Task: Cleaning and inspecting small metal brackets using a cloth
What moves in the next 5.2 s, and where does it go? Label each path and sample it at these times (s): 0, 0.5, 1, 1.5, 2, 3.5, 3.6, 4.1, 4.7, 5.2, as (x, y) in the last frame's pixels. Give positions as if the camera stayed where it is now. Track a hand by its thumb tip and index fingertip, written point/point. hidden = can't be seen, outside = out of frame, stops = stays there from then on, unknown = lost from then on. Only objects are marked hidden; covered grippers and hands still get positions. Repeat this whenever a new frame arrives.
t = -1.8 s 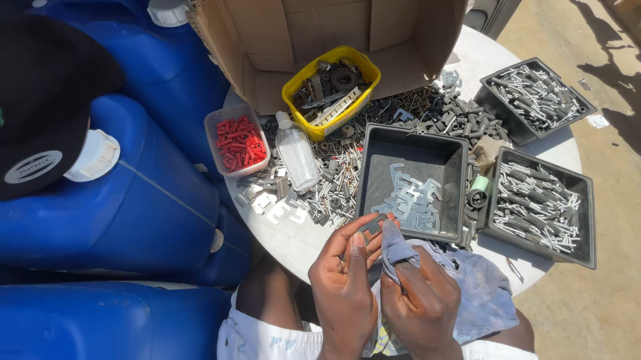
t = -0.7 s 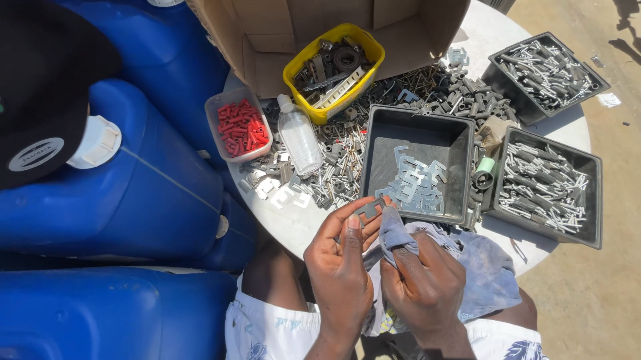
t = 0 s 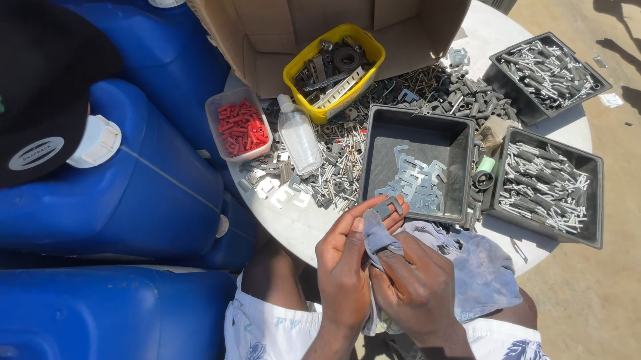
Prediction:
blue-grey cloth: (463, 265) (461, 267) (458, 267) (464, 269) (464, 267) (454, 268) (455, 266) (450, 267) (436, 265) (417, 270)
flat notched metal bracket: (386, 208) (375, 209) (387, 216) (391, 210) (388, 208) (379, 212) (376, 213) (363, 211) (383, 192) hidden
left hand: (361, 220)/(385, 199) (354, 217)/(376, 200) (388, 224)/(386, 204) (371, 227)/(390, 202) (367, 223)/(387, 201) (351, 218)/(380, 199) (350, 220)/(377, 199) (344, 212)/(365, 199) (379, 178)/(383, 178) (272, 183)/(267, 180)
right hand: (387, 257)/(387, 271) (380, 256)/(383, 276) (393, 246)/(400, 226) (406, 250)/(385, 235) (396, 253)/(393, 266) (383, 264)/(372, 267) (377, 259)/(380, 275) (382, 266)/(382, 278) (428, 274)/(427, 272) (443, 257)/(446, 278)

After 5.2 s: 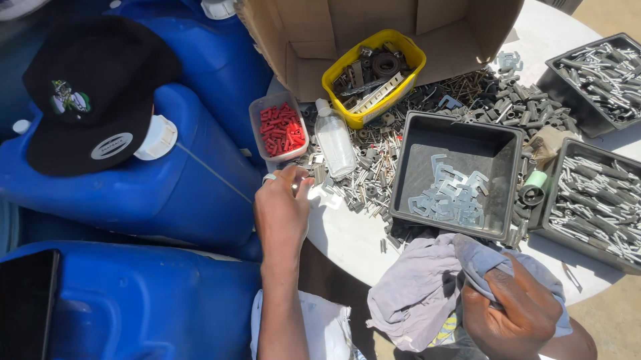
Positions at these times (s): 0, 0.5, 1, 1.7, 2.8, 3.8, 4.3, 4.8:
blue-grey cloth: (451, 285) (433, 278) (458, 282) (478, 279) (502, 283) (498, 285) (506, 286) (506, 278)
flat notched metal bracket: (317, 196) (317, 196) (411, 199) hidden (442, 214) (422, 224) (431, 224) (430, 214)
left hand: (310, 182)/(306, 178) (309, 204)/(311, 200) (408, 204)/(413, 201) (442, 231)/(448, 193) (429, 241)/(455, 218) (418, 245)/(428, 220) (419, 245)/(431, 217) (421, 240)/(442, 213)
right hand: (481, 275)/(483, 298) (454, 267)/(464, 295) (518, 251)/(503, 207) (516, 253)/(509, 236) (463, 265)/(444, 244) (440, 245)/(430, 237) (440, 244)/(435, 242) (430, 251)/(426, 233)

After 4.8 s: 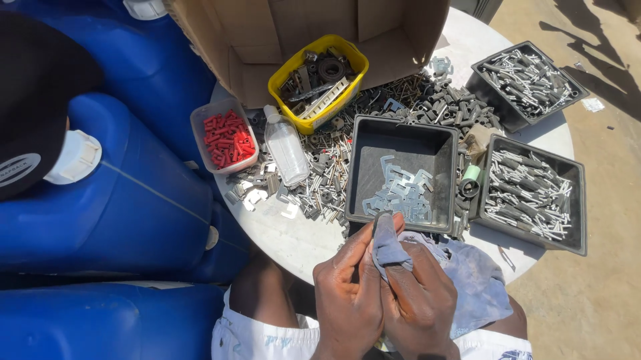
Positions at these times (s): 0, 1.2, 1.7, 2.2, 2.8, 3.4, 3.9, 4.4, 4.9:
blue-grey cloth: (453, 272) (456, 282) (452, 286) (452, 287) (456, 287) (457, 286) (446, 286) (440, 285) (433, 289)
flat notched metal bracket: (379, 219) (393, 227) (376, 228) (370, 229) (367, 234) (389, 228) (372, 232) (370, 231) hidden
left hand: (374, 245)/(392, 216) (377, 241)/(387, 228) (359, 238)/(374, 229) (360, 244)/(369, 230) (355, 247)/(366, 230) (365, 248)/(384, 226) (355, 232)/(368, 225) (355, 234)/(366, 226) (347, 174)/(357, 141)
right hand: (384, 254)/(379, 236) (397, 264)/(391, 267) (381, 270)/(377, 288) (389, 259)/(379, 254) (389, 267)/(380, 263) (389, 262)/(377, 261) (378, 288)/(378, 297) (417, 264)/(414, 283) (501, 242)/(503, 274)

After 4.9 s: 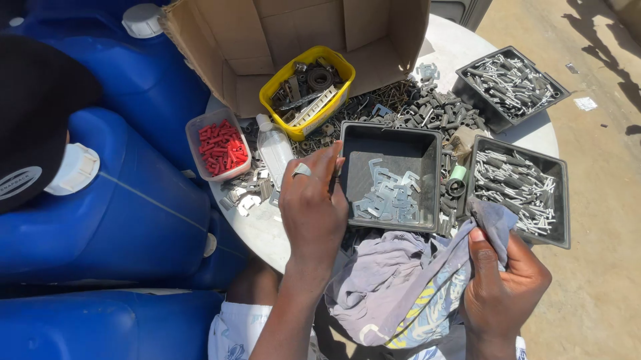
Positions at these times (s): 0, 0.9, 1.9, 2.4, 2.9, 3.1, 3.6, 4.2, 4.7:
blue-grey cloth: (416, 280) (386, 283) (392, 276) (393, 275) (405, 268) (404, 272) (398, 279) (408, 266) (418, 261)
flat notched metal bracket: (248, 204) hidden (253, 202) (350, 215) (400, 234) (400, 237) (391, 255) (383, 237) (378, 226)
left hand: (331, 172)/(337, 141) (272, 197)/(262, 197) (263, 197)/(258, 200) (345, 209)/(349, 218) (394, 221)/(391, 232) (393, 225)/(389, 235) (380, 244)/(384, 251) (388, 262)/(394, 261) (365, 233)/(383, 210)
right hand: (478, 233)/(481, 263) (429, 231)/(437, 258) (430, 226)/(438, 213) (425, 214)/(420, 211) (432, 230)/(426, 213) (434, 239)/(424, 216) (418, 252)/(411, 249) (419, 256)/(420, 228) (391, 250)/(398, 236)

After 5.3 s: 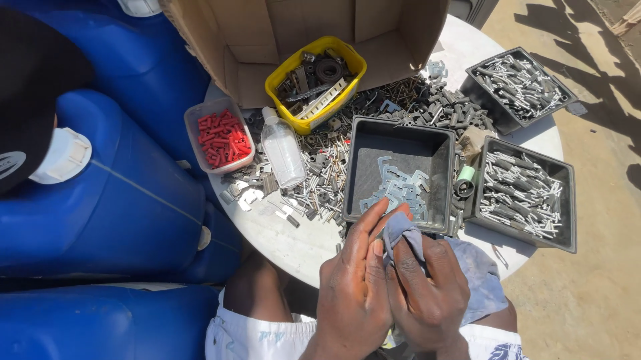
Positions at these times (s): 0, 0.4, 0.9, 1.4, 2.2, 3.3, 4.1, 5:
blue-grey cloth: (446, 265) (451, 269) (457, 271) (460, 276) (461, 275) (457, 274) (464, 277) (466, 281)
flat notched metal bracket: (402, 219) (398, 214) (381, 227) (384, 237) (396, 219) (412, 227) (411, 218) (393, 218)
left hand: (376, 244)/(384, 201) (375, 237)/(392, 202) (375, 238)/(391, 206) (378, 248)/(395, 217) (375, 239)/(395, 212) (390, 240)/(412, 210) (389, 236)/(402, 213) (372, 233)/(390, 212)
right hand: (391, 251)/(394, 239) (388, 253)/(389, 243) (404, 248)/(398, 240) (407, 248)/(403, 235) (400, 253)/(395, 245) (407, 258)/(404, 250) (402, 256)/(398, 240) (385, 267)/(384, 255)

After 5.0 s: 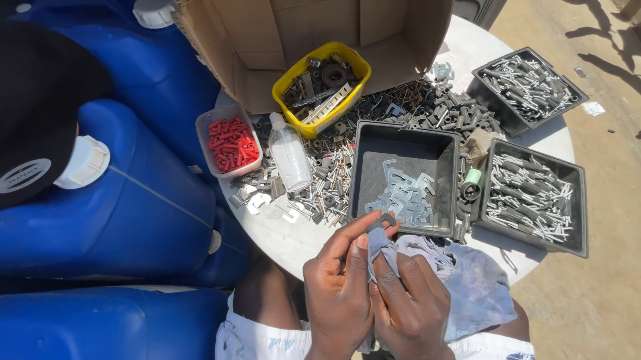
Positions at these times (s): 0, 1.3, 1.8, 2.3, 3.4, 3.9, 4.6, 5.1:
blue-grey cloth: (459, 280) (450, 277) (448, 279) (453, 275) (443, 280) (444, 278) (415, 278) (408, 277)
flat notched metal bracket: (384, 221) (374, 225) (375, 218) (386, 219) (362, 229) (358, 226) hidden hidden
left hand: (363, 237)/(381, 215) (360, 237)/(371, 216) (356, 235)/(371, 212) (363, 241)/(381, 218) (354, 220)/(361, 215) (351, 225)/(353, 221) (364, 175)/(367, 150) (249, 208)/(224, 196)
right hand: (379, 270)/(378, 258) (398, 259)/(390, 244) (376, 264)/(372, 251) (389, 258)/(378, 246) (387, 277)/(380, 266) (388, 255)/(376, 241) (473, 240)/(471, 225) (455, 239)/(460, 212)

